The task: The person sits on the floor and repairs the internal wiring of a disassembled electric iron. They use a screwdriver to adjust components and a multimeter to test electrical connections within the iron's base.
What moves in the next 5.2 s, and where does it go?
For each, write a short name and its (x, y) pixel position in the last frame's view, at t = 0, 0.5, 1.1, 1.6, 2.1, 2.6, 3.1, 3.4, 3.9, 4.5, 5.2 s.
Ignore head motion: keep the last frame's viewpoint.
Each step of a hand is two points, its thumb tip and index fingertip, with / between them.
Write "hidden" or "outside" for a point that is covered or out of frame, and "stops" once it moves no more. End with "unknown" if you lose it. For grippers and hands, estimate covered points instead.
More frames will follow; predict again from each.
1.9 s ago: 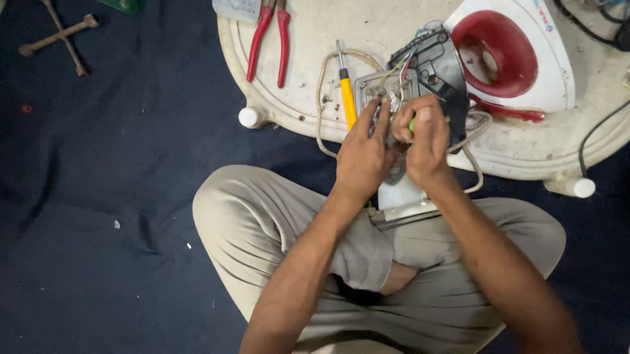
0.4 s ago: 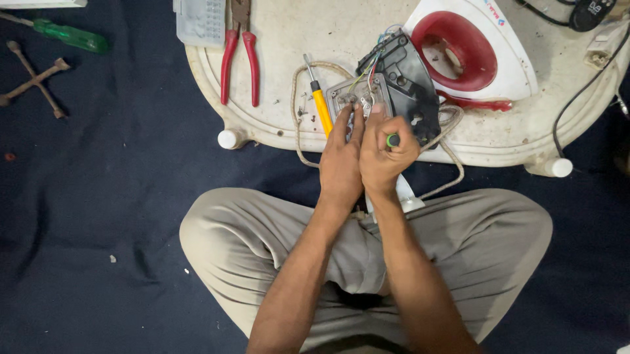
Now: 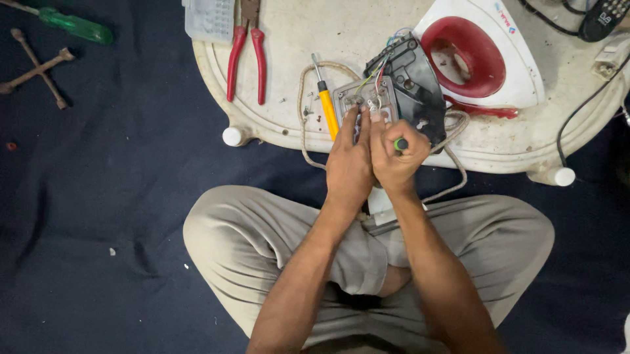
small green and black screwdriver: (400, 145) (416, 129) (402, 143) hidden hidden hidden hidden hidden hidden hidden (410, 136)
left hand: (371, 144)/(365, 107) (382, 155)/(366, 106) (384, 160)/(364, 107) (381, 155)/(363, 108) (383, 155)/(365, 108) (383, 151)/(363, 108) (382, 153)/(363, 106) (383, 152)/(363, 105) (375, 135)/(366, 97) (442, 129)/(476, 94) (427, 151)/(438, 127)
right hand: (376, 120)/(390, 147) (378, 122)/(406, 144) (422, 131)/(416, 128) (403, 145)/(389, 153) (409, 137)/(395, 153) (402, 135)/(392, 152) (398, 130)/(394, 150) (399, 128)/(397, 150) (395, 132)/(392, 130) (367, 152)/(384, 120) (401, 141)/(411, 134)

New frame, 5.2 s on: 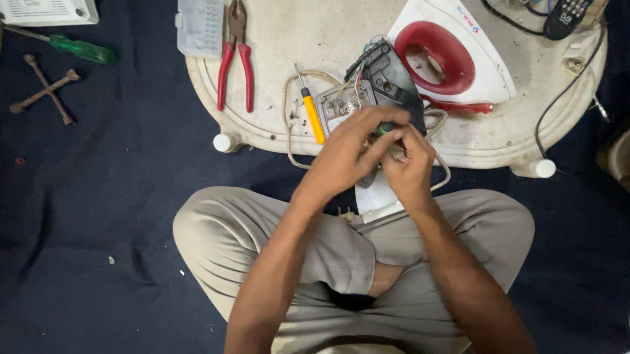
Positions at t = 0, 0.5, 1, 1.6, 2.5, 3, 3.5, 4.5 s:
small green and black screwdriver: (385, 129) (382, 131) (381, 123) (388, 115) (387, 119) (383, 115) (386, 119) hidden
red-handled pliers: (235, 55) (235, 55) (235, 55) (227, 54) (238, 53) (347, 103) (362, 141) (367, 143)
left hand: (396, 134)/(404, 112) (380, 141)/(379, 118) (376, 138)/(379, 112) (271, 71)/(220, 57) (263, 72)/(243, 71) (339, 136)/(309, 106) (338, 173)/(320, 138) (346, 172)/(325, 139)
right hand: (381, 139)/(390, 131) (378, 137)/(380, 123) (382, 134)/(383, 119) (377, 128)/(380, 117) (376, 129)/(381, 120) (375, 127)/(384, 119) (372, 129)/(383, 116) (371, 121)/(384, 108)

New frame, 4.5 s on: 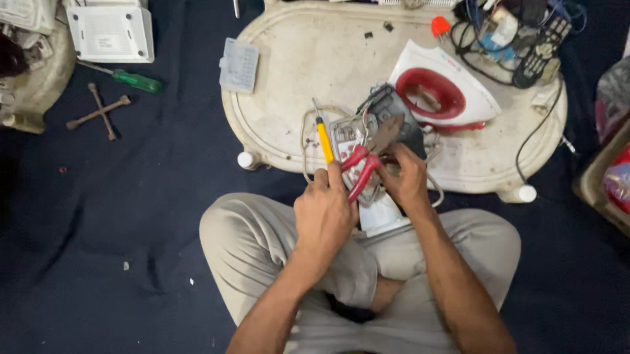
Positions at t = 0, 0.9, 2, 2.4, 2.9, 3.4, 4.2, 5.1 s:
red-handled pliers: (368, 157) (279, 120) (280, 128) stops
left hand: (350, 194)/(334, 163) (295, 139)/(270, 142) (375, 160)/(381, 141) (377, 163)/(380, 144) (374, 162)/(378, 143) (375, 166)/(375, 146) (394, 136)/(394, 154) (397, 139)/(399, 140)
right hand: (371, 159)/(382, 149) (370, 159)/(376, 154) (375, 165)/(383, 154) (372, 164)/(381, 155) (350, 184)/(369, 153) (359, 175)/(378, 151) (367, 177)/(380, 159) (366, 173)/(375, 152)

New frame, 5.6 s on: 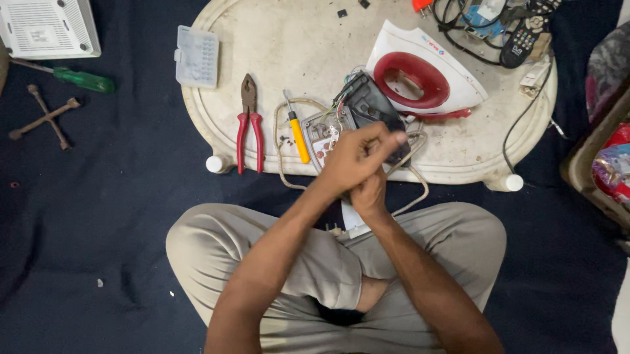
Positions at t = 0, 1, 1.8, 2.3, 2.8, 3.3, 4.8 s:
left hand: (397, 137)/(384, 147) (365, 119)/(365, 119) (355, 161)/(362, 140) (352, 155)/(363, 126) (354, 152)/(358, 131) (359, 156)/(364, 134) (366, 165)/(365, 137)
right hand: (345, 171)/(358, 151) (336, 172)/(333, 163) (347, 158)/(351, 147) (337, 162)/(360, 133) (360, 160)/(361, 138) (358, 158)/(361, 140) (338, 150)/(349, 160)

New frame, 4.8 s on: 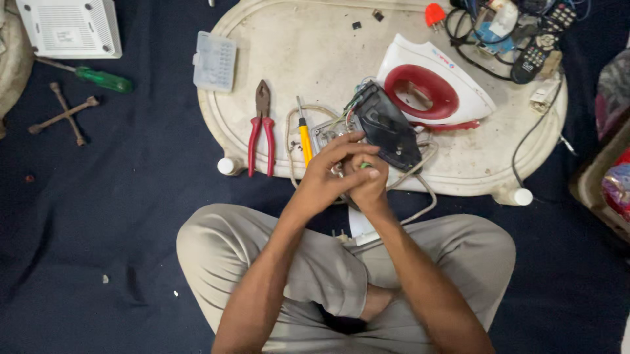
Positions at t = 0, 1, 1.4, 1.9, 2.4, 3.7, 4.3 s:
left hand: (373, 176)/(373, 148) (340, 147)/(349, 139) (344, 166)/(345, 144) (352, 180)/(337, 140) (344, 169)/(338, 144) stops
right hand: (346, 160)/(356, 171) (340, 163)/(355, 166) (366, 156)/(358, 162) (365, 152)/(349, 150) (363, 152)/(355, 139) (367, 152)/(354, 158) (367, 148)/(355, 159)

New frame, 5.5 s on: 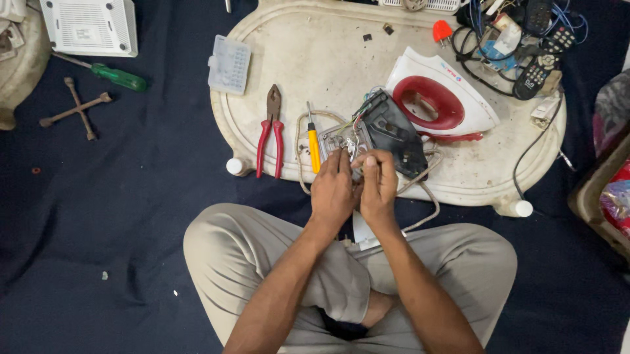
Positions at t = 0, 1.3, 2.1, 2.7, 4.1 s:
small green and black screwdriver: hidden hidden (369, 160) (375, 161) (390, 159)
right hand: (370, 158)/(363, 159) (375, 157)/(364, 167) (379, 157)/(374, 155) (370, 167)/(370, 156) (360, 153)/(378, 166)

